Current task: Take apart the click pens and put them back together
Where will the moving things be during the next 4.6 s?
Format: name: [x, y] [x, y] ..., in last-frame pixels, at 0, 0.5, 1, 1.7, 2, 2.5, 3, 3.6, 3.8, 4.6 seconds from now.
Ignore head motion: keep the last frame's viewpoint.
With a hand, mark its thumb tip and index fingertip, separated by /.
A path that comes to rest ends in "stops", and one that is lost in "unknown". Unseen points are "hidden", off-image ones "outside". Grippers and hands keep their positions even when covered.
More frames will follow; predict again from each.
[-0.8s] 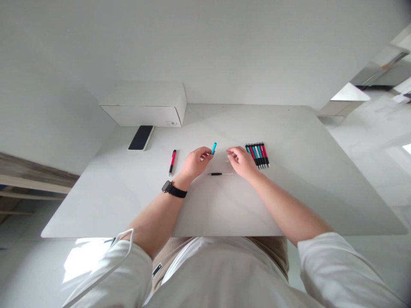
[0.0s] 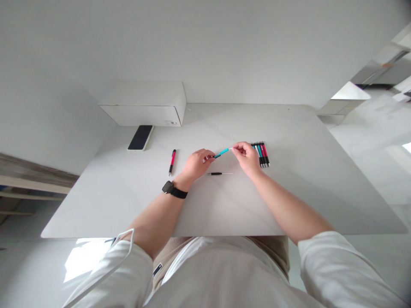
teal click pen: [223, 153] [223, 152] [231, 149] [234, 146] [231, 149] [230, 151] [222, 156] stops
black pen grip with white refill: [217, 174] [217, 174] [217, 174] [214, 154] [211, 151] [211, 153] hidden hidden hidden hidden
right hand: [233, 149]/[233, 149] [232, 150]/[230, 146] [230, 152]/[229, 151] [234, 151]/[233, 146] [233, 152]/[231, 150] [233, 153]/[230, 150] [229, 158]/[224, 155] stops

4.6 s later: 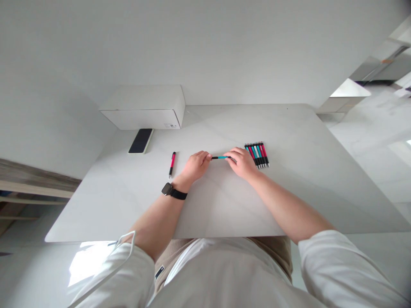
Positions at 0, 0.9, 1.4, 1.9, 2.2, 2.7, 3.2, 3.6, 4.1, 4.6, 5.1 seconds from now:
teal click pen: [221, 157] [221, 158] [221, 156] [236, 152] [240, 154] [239, 153] [242, 150] [276, 142] [269, 153] [269, 154] hidden
left hand: [211, 157]/[210, 162] [211, 158]/[212, 162] [210, 159]/[211, 158] [217, 163]/[213, 170] [216, 162]/[211, 170] [215, 162]/[212, 170] [216, 162]/[210, 170] [216, 163]/[211, 170] [216, 164]/[211, 170] [211, 159]/[211, 158] [197, 157]/[199, 149]
right hand: [227, 159]/[223, 157] [227, 159]/[223, 157] [226, 159]/[225, 155] [239, 145]/[239, 140] [239, 145]/[240, 139] [240, 145]/[243, 140] [245, 141]/[248, 136] [273, 131]/[276, 129] [268, 145]/[267, 144] [268, 144]/[268, 143] [249, 146]/[245, 146]

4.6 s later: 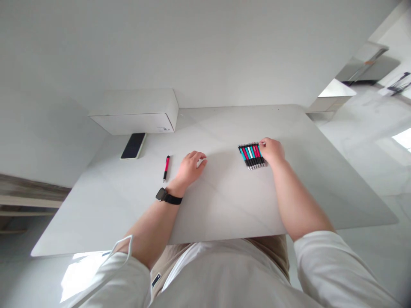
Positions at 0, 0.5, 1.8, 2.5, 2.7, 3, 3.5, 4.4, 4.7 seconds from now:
pink click pen: [166, 168] [170, 166] [213, 155] [213, 157] [213, 156] [213, 157] stops
left hand: [205, 161]/[206, 160] [191, 160]/[193, 152] [206, 161]/[207, 155] [206, 161]/[207, 160] [206, 159]/[206, 160] [206, 160]/[205, 158] [207, 161]/[207, 159] [209, 163]/[209, 163] [208, 161]/[208, 165]
right hand: [261, 144]/[261, 144] [242, 148]/[239, 147] [226, 154]/[227, 155] [225, 153]/[227, 157] [225, 153]/[226, 155] [224, 154]/[224, 157] [222, 158]/[222, 161] stops

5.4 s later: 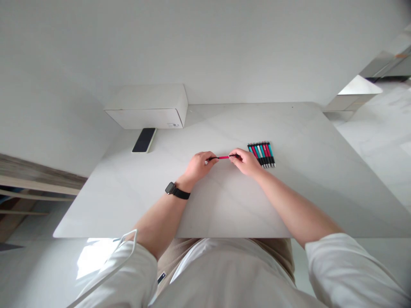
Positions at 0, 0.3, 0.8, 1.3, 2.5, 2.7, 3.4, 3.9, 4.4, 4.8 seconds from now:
pink click pen: [223, 157] [223, 158] [225, 156] [232, 158] hidden hidden [234, 165] stops
white ink refill: hidden hidden hidden [218, 152] [224, 156] [223, 158] [226, 153] [233, 146] [224, 163] [223, 163]
left hand: [217, 160]/[216, 162] [217, 160]/[218, 160] [217, 162]/[219, 161] [213, 158]/[214, 159] [216, 160]/[218, 161] [218, 161]/[220, 161] [215, 158]/[216, 160] [213, 156]/[215, 158] [211, 154]/[212, 154] [211, 153]/[212, 154]
right hand: [230, 158]/[230, 158] [231, 158]/[230, 158] [233, 153]/[233, 152] [237, 152]/[236, 152] [231, 157]/[230, 153] [229, 158]/[227, 158] [235, 150]/[235, 151] [244, 142]/[244, 144] [221, 151]/[226, 154] [219, 147]/[220, 148]

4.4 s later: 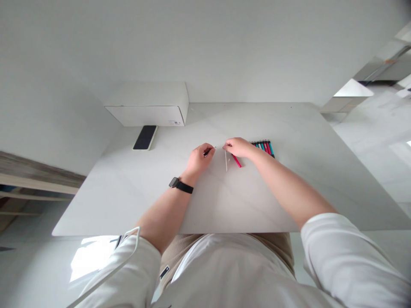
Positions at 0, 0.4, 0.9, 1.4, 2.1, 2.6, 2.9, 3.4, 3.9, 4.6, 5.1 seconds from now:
black pen grip: [207, 151] [207, 151] [204, 149] [206, 149] [218, 144] [215, 144] [214, 144] [218, 142] [217, 144] [216, 151] [214, 160]
small pen spring: hidden hidden [218, 151] [217, 160] stops
silver pen tip: hidden hidden hidden hidden hidden hidden hidden [209, 144] [208, 150] [206, 157] [206, 157]
left hand: [213, 151]/[214, 151] [213, 150]/[214, 151] [211, 147]/[211, 148] [213, 148]/[214, 148] [212, 147]/[211, 146] [208, 144]/[209, 152] [208, 144]/[208, 152] [207, 144]/[207, 154] [203, 155]/[199, 161] [196, 143]/[192, 154] [204, 153]/[202, 152]
right hand: [223, 148]/[228, 152] [221, 144]/[222, 146] [220, 149]/[220, 151] [219, 151]/[218, 154] [223, 141]/[224, 149] [221, 142]/[221, 146] [219, 145]/[219, 146] [222, 144]/[220, 142] [222, 146]/[220, 144] [221, 150]/[217, 150] [216, 152]/[212, 155]

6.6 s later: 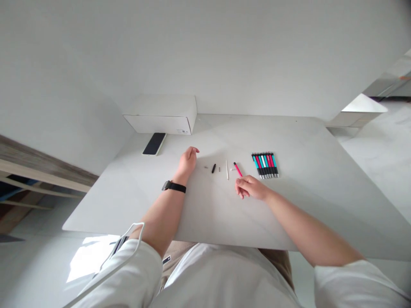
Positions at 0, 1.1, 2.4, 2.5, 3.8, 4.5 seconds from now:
black pen grip: [214, 169] [214, 169] [226, 161] [231, 165] [227, 171] [226, 170]
silver pen tip: [205, 168] hidden [218, 160] [220, 163] [223, 170] [221, 170]
right hand: [235, 182]/[238, 196] [230, 181]/[229, 187] [230, 164]/[227, 163] [233, 167]/[233, 166] [231, 173]/[230, 172] [231, 172]/[231, 173]

